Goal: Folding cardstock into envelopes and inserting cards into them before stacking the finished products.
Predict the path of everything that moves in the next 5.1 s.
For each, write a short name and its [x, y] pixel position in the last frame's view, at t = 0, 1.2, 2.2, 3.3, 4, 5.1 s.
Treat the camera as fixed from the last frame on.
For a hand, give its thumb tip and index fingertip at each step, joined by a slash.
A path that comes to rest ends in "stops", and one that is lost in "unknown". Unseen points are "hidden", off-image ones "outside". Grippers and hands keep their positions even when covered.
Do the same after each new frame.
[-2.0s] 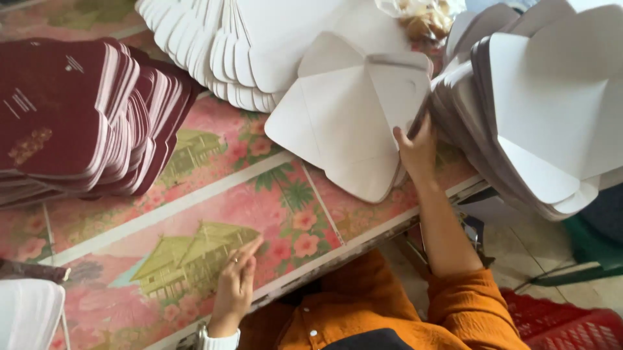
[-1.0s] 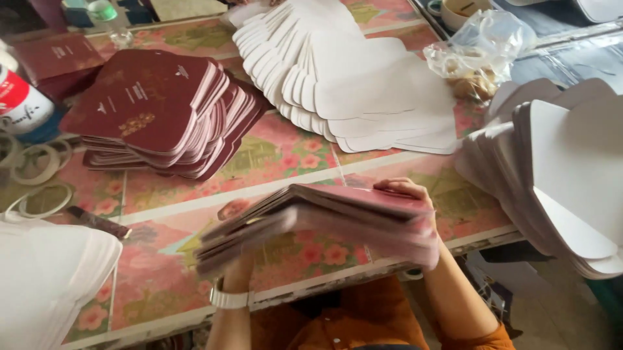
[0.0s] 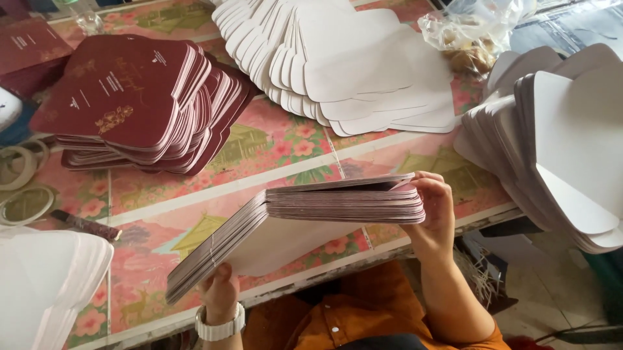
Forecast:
stack of white and maroon envelope blanks: [292, 220] [297, 221] [287, 229] [271, 212] [269, 218] [273, 224]
left hand: [232, 266]/[225, 278] [246, 259]/[233, 231] [281, 267]/[271, 244] [337, 229]/[343, 219] [335, 229]/[337, 229] [335, 218]/[344, 204]
right hand: [398, 214]/[416, 185] [374, 180]/[368, 160] [335, 178]/[356, 185] [335, 173]/[326, 163] [360, 198]/[368, 182] [356, 200]/[364, 180]

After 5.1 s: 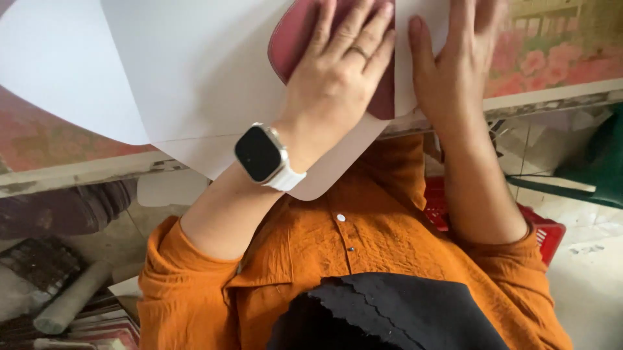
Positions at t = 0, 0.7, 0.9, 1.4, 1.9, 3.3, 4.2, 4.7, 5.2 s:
stack of white and maroon envelope blanks: [248, 68] [206, 60] [190, 36] [183, 61] [157, 120] [288, 64] [284, 54] [288, 52] [252, 80]
batch of creased white envelope blanks: hidden hidden hidden hidden [355, 48] outside stops
left hand: [370, 56]/[398, 30] [375, 71]/[396, 47] [362, 69]/[387, 48] [259, 53]/outside [388, 102]/[399, 7] [393, 71]/[410, 41] [382, 68]/[394, 49] [397, 88]/[419, 47] [374, 91]/[388, 84]
right hand: [421, 20]/outside outside outside [486, 16]/[429, 11] [498, 25]/outside outside [444, 19]/outside outside outside

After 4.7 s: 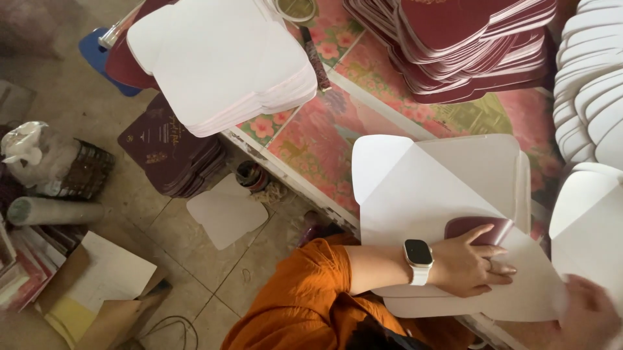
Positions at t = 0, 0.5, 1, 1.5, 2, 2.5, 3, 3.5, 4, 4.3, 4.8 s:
stack of white and maroon envelope blanks: [448, 224] [437, 219] [439, 219] [431, 213] [425, 206] [433, 211] [413, 193] [414, 189] [420, 186] [403, 186] [399, 187]
left hand: [489, 290]/[512, 282] [475, 280]/[480, 285] [506, 284]/[504, 282] [482, 255]/[516, 261] [475, 280]/[501, 281] [499, 248]/[520, 241] [473, 271]/[475, 269] [474, 287]/[499, 285] [483, 233]/[500, 220] [471, 266]/[492, 272] [481, 285]/[497, 285]
right hand: [569, 284]/[570, 280] [541, 239]/[539, 230] [507, 288]/[547, 267] [543, 274]/[552, 270] [586, 292]/[569, 281] [490, 245]/[518, 231] [514, 278]/[544, 274] [596, 295]/[576, 286] [511, 241]/[520, 223] [522, 280]/[526, 285] [513, 276]/[528, 271]

